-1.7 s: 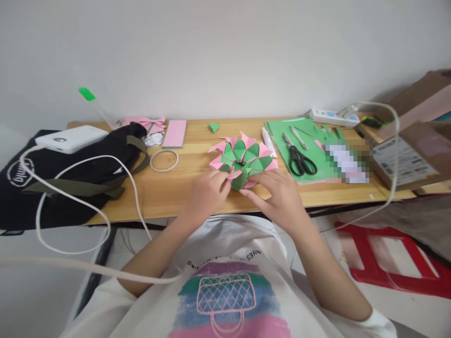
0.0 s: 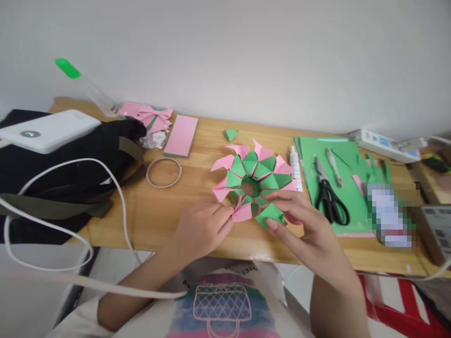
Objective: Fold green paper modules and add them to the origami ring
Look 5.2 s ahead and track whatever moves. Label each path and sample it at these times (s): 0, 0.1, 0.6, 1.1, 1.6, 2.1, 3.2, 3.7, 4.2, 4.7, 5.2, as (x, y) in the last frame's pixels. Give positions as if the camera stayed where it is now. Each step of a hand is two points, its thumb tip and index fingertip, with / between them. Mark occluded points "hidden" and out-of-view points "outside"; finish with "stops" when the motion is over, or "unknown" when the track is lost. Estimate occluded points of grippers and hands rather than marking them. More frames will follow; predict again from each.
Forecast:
pink and green origami ring: (252, 183) (253, 184) (255, 185) (253, 184) (253, 188) (253, 188) (253, 188) (253, 188) (253, 188) (252, 187) (254, 203)
thin tape roll: (163, 173) (163, 173) (163, 173) (163, 173) (163, 173) (164, 172) (235, 251) (177, 193) (163, 188) stops
left hand: (231, 213)/(230, 218) (230, 214)/(227, 222) (231, 218)/(230, 222) (231, 218)/(230, 222) (214, 212)/(215, 215) (172, 187)/(173, 181) (217, 283)/(231, 287) (186, 211)/(192, 206) (223, 232)/(227, 219) (232, 215)/(239, 213) (244, 179)/(242, 187)
right hand: (269, 220)/(265, 213) (270, 222)/(268, 223) (278, 218)/(276, 204) (279, 222)/(278, 201) (276, 243)/(269, 227) (272, 245)/(262, 235) (262, 291)/(273, 266) (270, 251)/(278, 229) (250, 239)/(252, 216) (262, 235)/(260, 245) (253, 181)/(252, 185)

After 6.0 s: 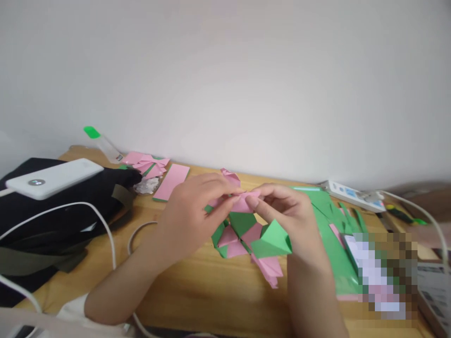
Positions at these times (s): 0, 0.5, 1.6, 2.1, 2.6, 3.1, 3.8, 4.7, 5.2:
pink and green origami ring: (245, 230) (241, 240) (245, 246) (245, 248) (244, 249) (247, 248) (251, 245) (249, 245) (248, 248)
left hand: (238, 195)/(244, 196) (233, 203)/(233, 217) (235, 208)/(234, 216) (234, 213)/(230, 226) (237, 213)/(233, 224) (240, 214)/(236, 223) (239, 219)/(240, 221) (235, 207)/(228, 226) (231, 210)/(227, 228)
right hand: (247, 200)/(246, 200) (238, 211)/(241, 212) (241, 208)/(241, 213) (246, 200)/(245, 219) (239, 208)/(240, 212) (241, 207)/(242, 210) (243, 204)/(243, 205) (242, 205)/(242, 207) (247, 200)/(249, 215)

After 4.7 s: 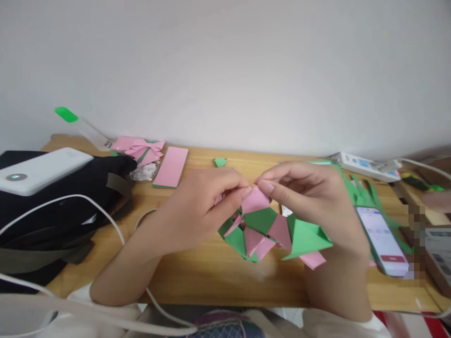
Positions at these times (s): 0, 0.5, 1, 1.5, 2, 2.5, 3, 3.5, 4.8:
pink and green origami ring: (265, 227) (267, 232) (268, 235) (265, 235) (262, 230) (262, 229) (262, 231) (264, 230) (268, 236)
left hand: (248, 188)/(240, 210) (244, 191)/(240, 212) (247, 193)/(245, 212) (249, 196)/(234, 219) (247, 194)/(236, 218) (245, 191)/(232, 215) (251, 195)/(235, 220) (249, 192)/(235, 218) (250, 210)/(237, 225)
right hand: (257, 185)/(258, 187) (265, 177)/(268, 195) (261, 191)/(266, 194) (259, 198)/(261, 194) (257, 195)/(257, 197) (263, 193)/(256, 197) (254, 202)/(261, 198) (248, 196)/(259, 198) (254, 207)/(258, 220)

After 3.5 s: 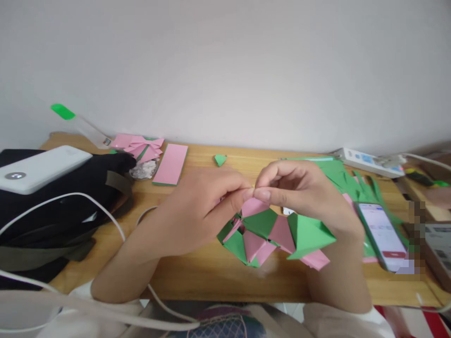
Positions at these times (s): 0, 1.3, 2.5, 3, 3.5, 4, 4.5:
pink and green origami ring: (266, 229) (261, 225) (253, 224) stops
thin tape roll: (148, 218) (148, 218) (148, 218) (157, 237) outside outside outside
left hand: (250, 189)/(236, 215) (250, 207)/(238, 222) (215, 249)/(222, 240) (157, 260)/(158, 260) outside outside outside
right hand: (249, 193)/(260, 195) (255, 205)/(259, 217) (270, 287)/(266, 281) outside outside outside outside

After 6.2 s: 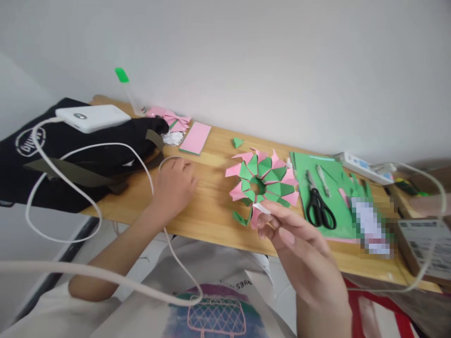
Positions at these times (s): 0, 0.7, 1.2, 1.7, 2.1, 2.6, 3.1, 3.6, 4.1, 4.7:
pink and green origami ring: (262, 185) (262, 185) (262, 185) (262, 185) (262, 181) (269, 182) (284, 191) (287, 178) (286, 177) (283, 176)
small white tape strip: (261, 208) (256, 212) (255, 228) (255, 203) (243, 166) (267, 150) (304, 97) (306, 93) (294, 130) (289, 133)
left hand: (200, 176)/(202, 175) (244, 215)/(251, 221) (243, 229)/(257, 231) (218, 192)/(224, 188) (233, 193)/(235, 196) (253, 180)/(258, 183) (286, 143)/(284, 153) (288, 134)/(283, 146) (290, 130)/(284, 143) (287, 133)/(281, 145)
right hand: (279, 227)/(265, 205) (261, 242)/(266, 202) (264, 235)/(263, 234) (263, 209)/(259, 209) (246, 198)/(243, 171) (265, 181)/(269, 154) (297, 142)/(306, 107) (300, 127)/(306, 103) (298, 129)/(304, 134) (293, 132)/(299, 137)

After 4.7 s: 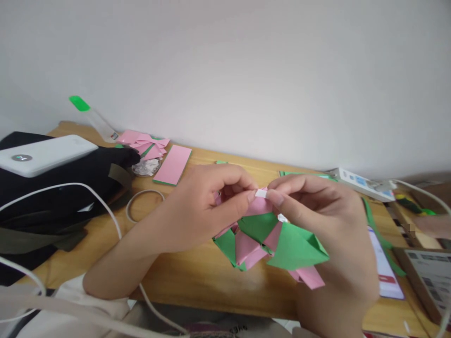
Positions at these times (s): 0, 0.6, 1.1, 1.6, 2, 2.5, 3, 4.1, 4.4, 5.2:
pink and green origami ring: (264, 235) (259, 229) (259, 225) (261, 222) (264, 229) (268, 237) (257, 236) (254, 239) (257, 238) (255, 233)
small white tape strip: (261, 193) (259, 190) (259, 194) (265, 192) (266, 197) (265, 199) (265, 188) (242, 189) hidden hidden
left hand: (259, 195)/(252, 209) (259, 193)/(252, 208) (255, 201)/(255, 213) (257, 194)/(250, 210) (255, 198)/(252, 214) (252, 195)/(252, 208) (257, 192)/(268, 193) (221, 187)/(220, 200) (137, 155)/(134, 161) (139, 156)/(142, 162)
right hand: (266, 194)/(274, 202) (264, 191)/(270, 198) (258, 200)/(273, 200) (259, 201)/(272, 195) (267, 204)/(268, 186) (271, 208)/(273, 211) (272, 208)/(272, 208) (278, 214)/(273, 223) (275, 210)/(273, 220) (267, 207)/(268, 222)

